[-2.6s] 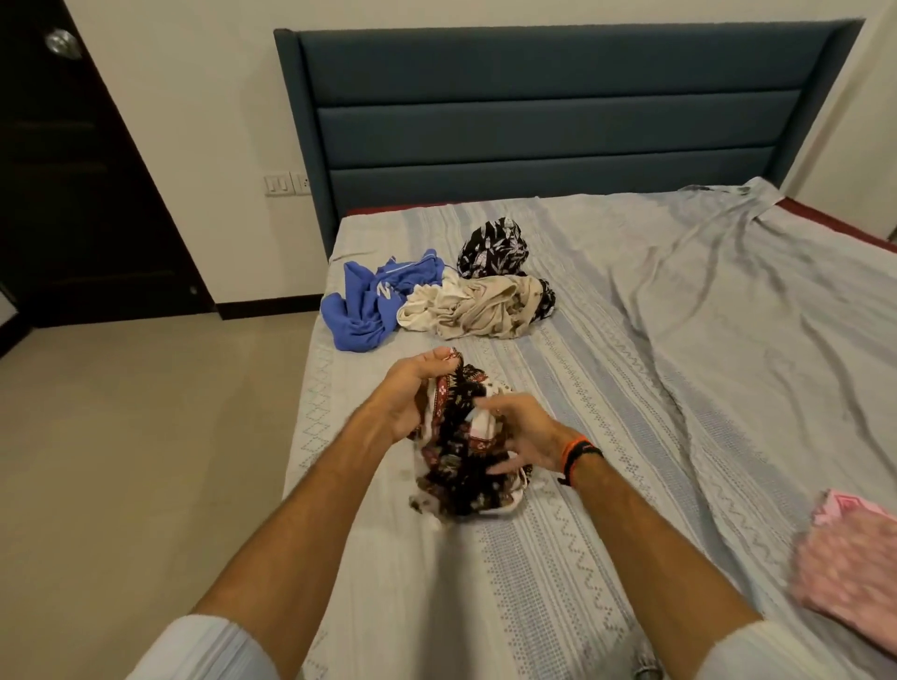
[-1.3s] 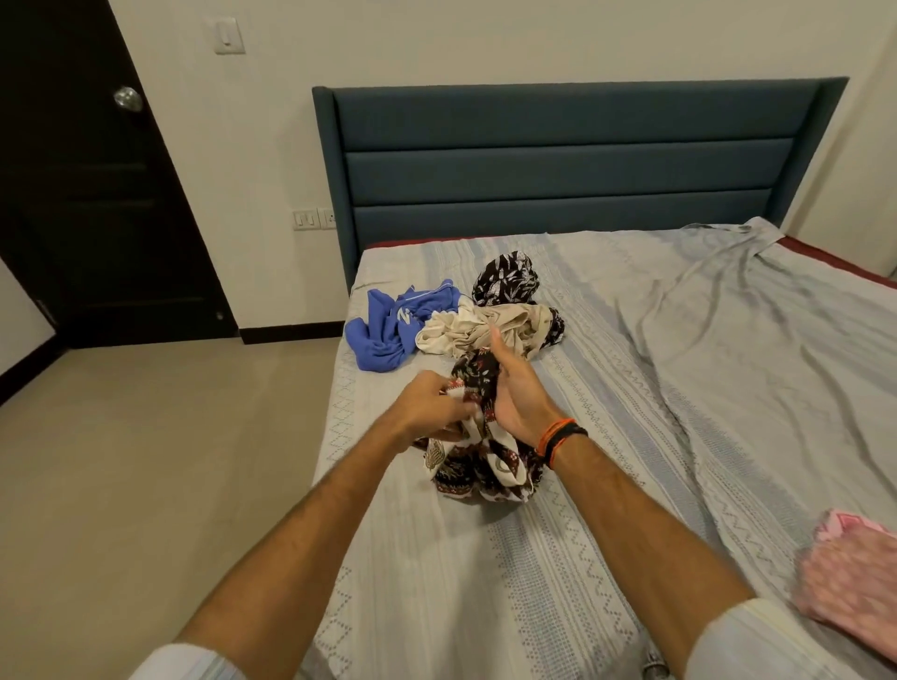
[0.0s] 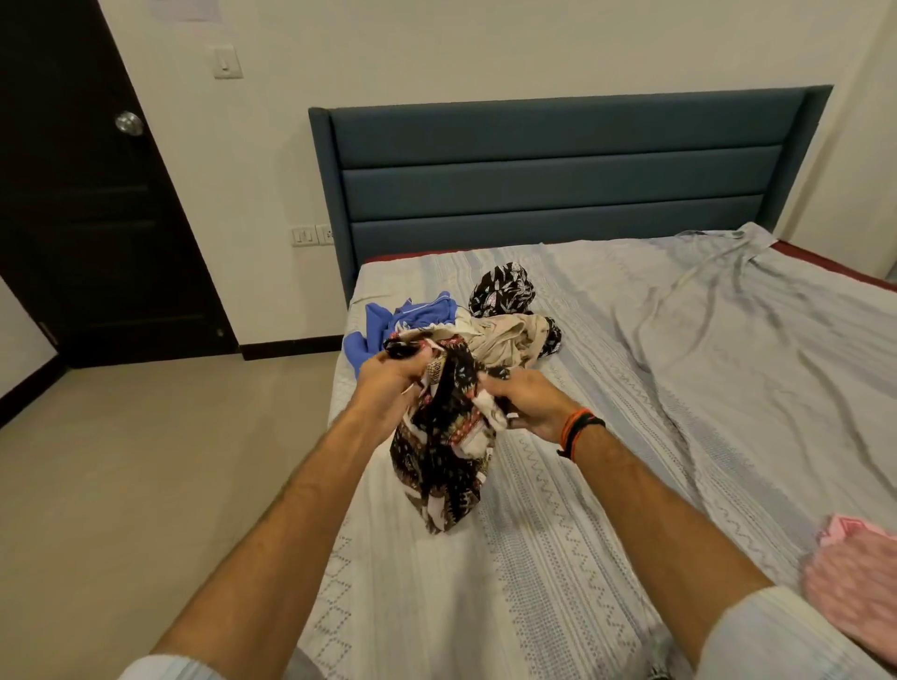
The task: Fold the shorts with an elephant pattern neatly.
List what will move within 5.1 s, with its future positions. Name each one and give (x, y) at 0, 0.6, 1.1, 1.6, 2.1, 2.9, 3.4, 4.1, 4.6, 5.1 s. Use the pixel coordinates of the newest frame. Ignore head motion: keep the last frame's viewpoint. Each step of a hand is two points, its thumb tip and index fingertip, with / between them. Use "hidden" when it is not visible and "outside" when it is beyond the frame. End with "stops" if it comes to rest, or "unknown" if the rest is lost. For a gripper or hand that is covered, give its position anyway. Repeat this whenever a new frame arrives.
elephant-pattern shorts: (443, 428) (446, 444) (447, 453) (453, 434) (441, 408) (451, 334) (437, 383) (442, 360) (441, 303) (431, 281)
left hand: (428, 353)/(422, 347) (467, 410)/(437, 347) (442, 406)/(459, 380) (423, 363)/(404, 381) (365, 305)/(346, 311) (330, 153)/(306, 166) (400, 135)/(434, 172) (370, 164)/(375, 175) (324, 84)/(334, 72) outside/(310, 14)
right hand: (476, 386)/(477, 395) (468, 359)/(457, 356) (463, 394)/(461, 360) (487, 351)/(483, 340) (525, 272)/(532, 279) (506, 118)/(542, 148) (429, 189)/(447, 202) (536, 162)/(533, 174) (531, 12)/(517, 42) outside

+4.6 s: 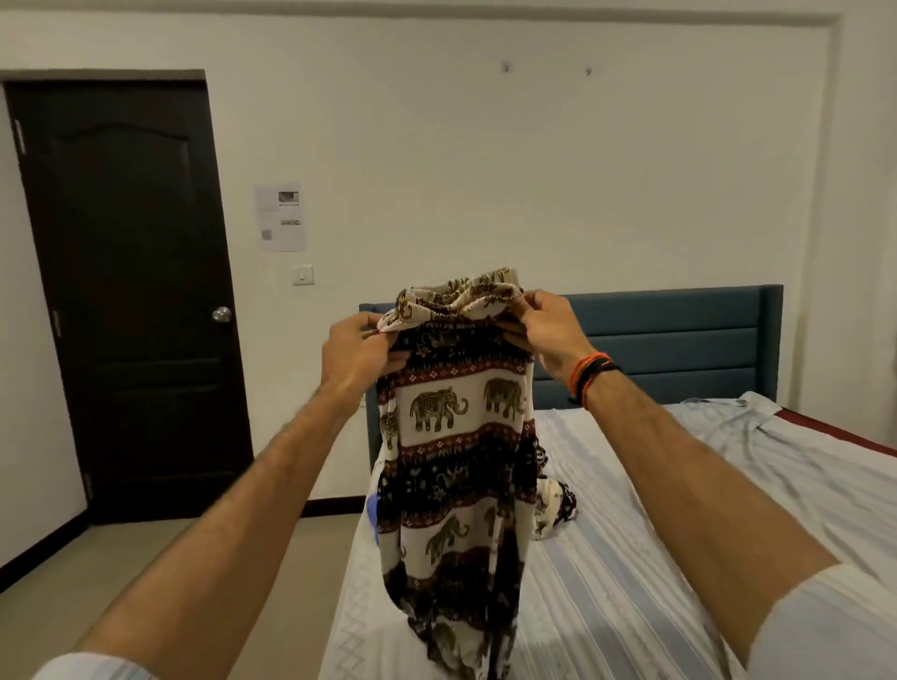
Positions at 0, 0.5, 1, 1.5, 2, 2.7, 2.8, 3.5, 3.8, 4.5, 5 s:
elephant-pattern shorts: (455, 470) (448, 454) (444, 529) (448, 389) (455, 564) (453, 656) (454, 654) (444, 526) (445, 360) (456, 523) (458, 600)
left hand: (389, 334)/(395, 327) (387, 297)/(388, 309) (398, 431)/(395, 433) (397, 279)/(398, 274) (398, 522)/(403, 519) (397, 668)/(396, 665) (401, 660)/(399, 658) (409, 454)/(403, 460) (404, 274)/(406, 273) (395, 497)/(401, 494) (398, 636)/(394, 637)
right hand: (508, 298)/(501, 312) (513, 272)/(506, 286) (481, 417)/(482, 425) (480, 261)/(478, 265) (514, 500)/(512, 512) (498, 653)/(518, 635) (495, 655)/(516, 635) (472, 444)/(478, 452) (471, 256)/(474, 265) (504, 484)/(504, 487) (510, 616)/(516, 626)

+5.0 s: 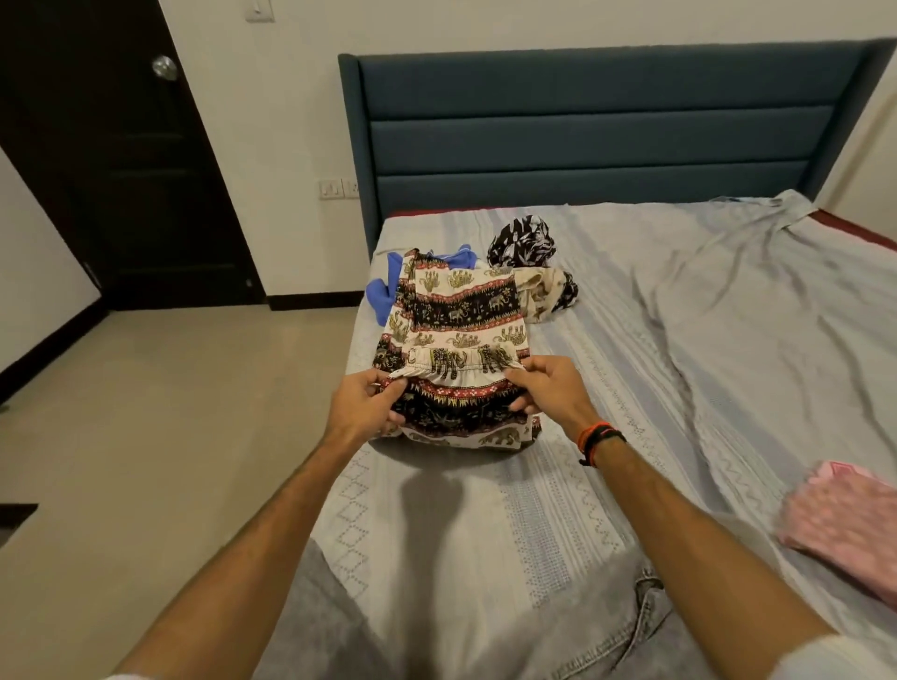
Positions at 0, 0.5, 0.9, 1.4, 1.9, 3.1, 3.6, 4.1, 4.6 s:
elephant-pattern shorts: (457, 358) (452, 340) (450, 342) (450, 346) (448, 370) (448, 367) (448, 370) (448, 371) (452, 381)
left hand: (399, 384)/(395, 386) (420, 319)/(405, 316) (456, 418)/(432, 379) (395, 426)/(429, 391) (407, 468)/(435, 437) (392, 340)/(398, 325) (439, 372)/(426, 359) (443, 428)/(431, 385) (405, 443)/(429, 398)
right hand: (507, 371)/(513, 378) (493, 308)/(509, 304) (447, 420)/(462, 386) (503, 418)/(474, 390) (515, 455)/(495, 440) (506, 332)/(494, 328) (459, 376)/(469, 360) (466, 427)/(462, 386) (503, 427)/(470, 394)

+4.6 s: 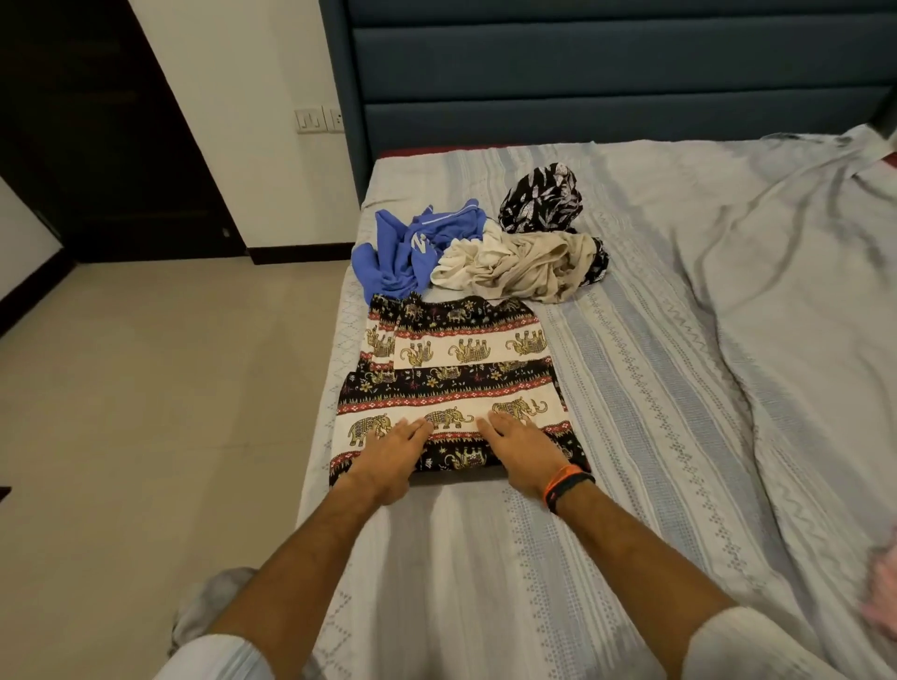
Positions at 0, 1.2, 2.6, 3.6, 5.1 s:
elephant-pattern shorts: (455, 393) (451, 396) (449, 395) (531, 391) outside
left hand: (398, 471)/(428, 413) (375, 358)/(368, 334) (390, 400)/(337, 391) (472, 373)/(468, 365) outside
right hand: (519, 453)/(478, 409) (507, 346)/(493, 325) (509, 395)/(554, 373) (586, 372)/(595, 354) outside

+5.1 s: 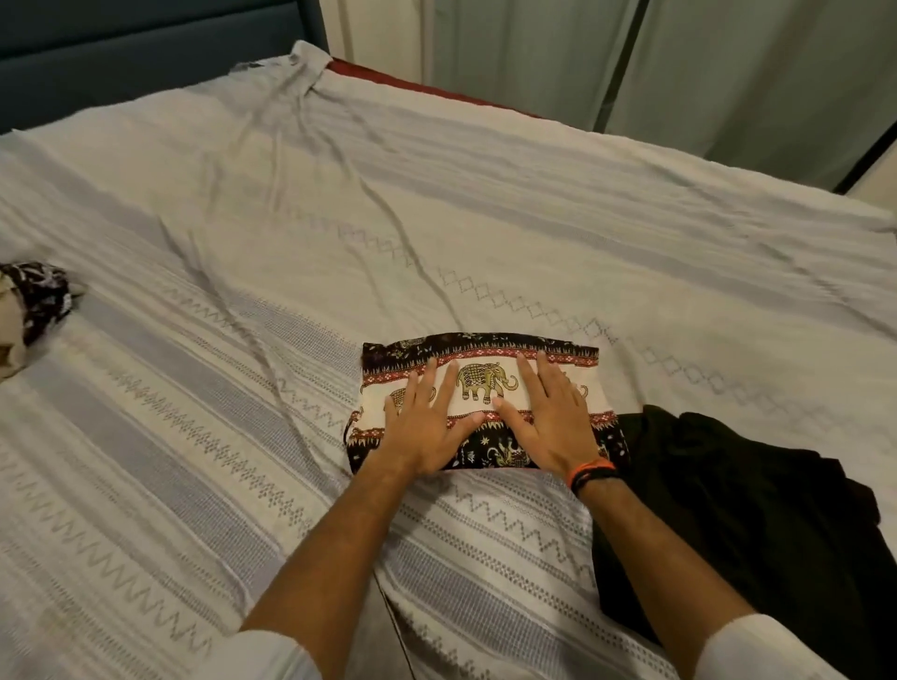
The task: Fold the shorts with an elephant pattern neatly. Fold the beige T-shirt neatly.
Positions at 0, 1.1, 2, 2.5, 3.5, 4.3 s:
elephant-pattern shorts: (479, 400) (349, 387) stops
beige T-shirt: (10, 329) (10, 329) (10, 329) outside outside outside
left hand: (482, 411)/(454, 360) (247, 447)/(214, 408) outside outside outside unknown
right hand: (497, 397)/(523, 354) (293, 415)/(308, 378) outside outside outside unknown

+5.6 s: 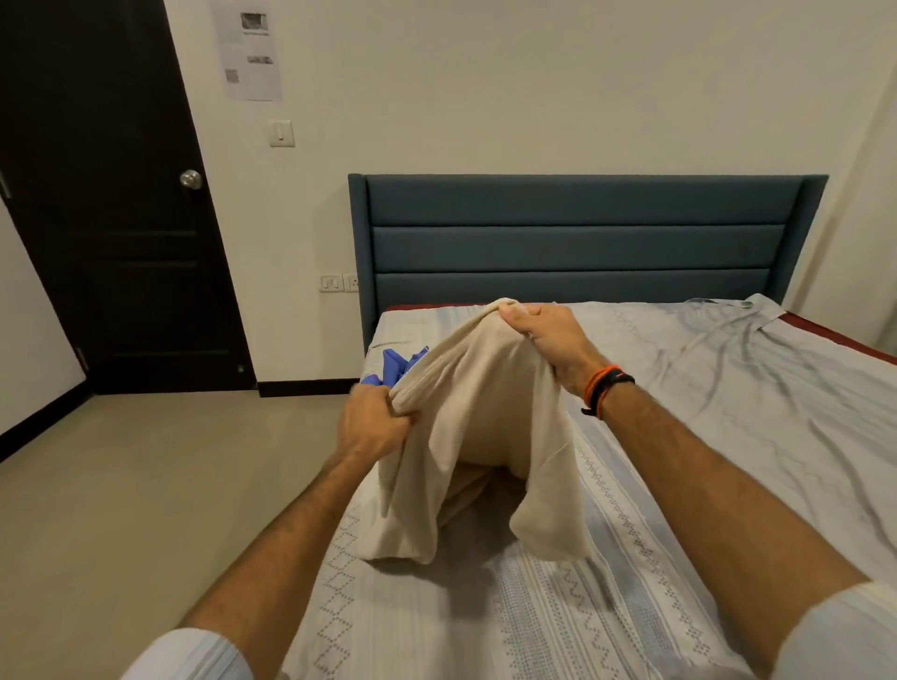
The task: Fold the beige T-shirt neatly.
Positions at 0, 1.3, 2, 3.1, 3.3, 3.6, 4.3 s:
beige T-shirt: (476, 428) (468, 424) (467, 325) (471, 345) (473, 331) (469, 301) (463, 308)
left hand: (415, 415)/(401, 415) (344, 348)/(347, 367) (327, 189)/(321, 235) (368, 49)/(335, 50) (366, 48)/(342, 88) (364, 28)/(339, 40) outside/(370, 5)
right hand: (503, 301)/(498, 335) (579, 325)/(583, 353) (627, 194)/(626, 226) (593, 31)/(609, 51) (597, 39)/(622, 68) (601, 2)/(618, 37) outside/(573, 17)

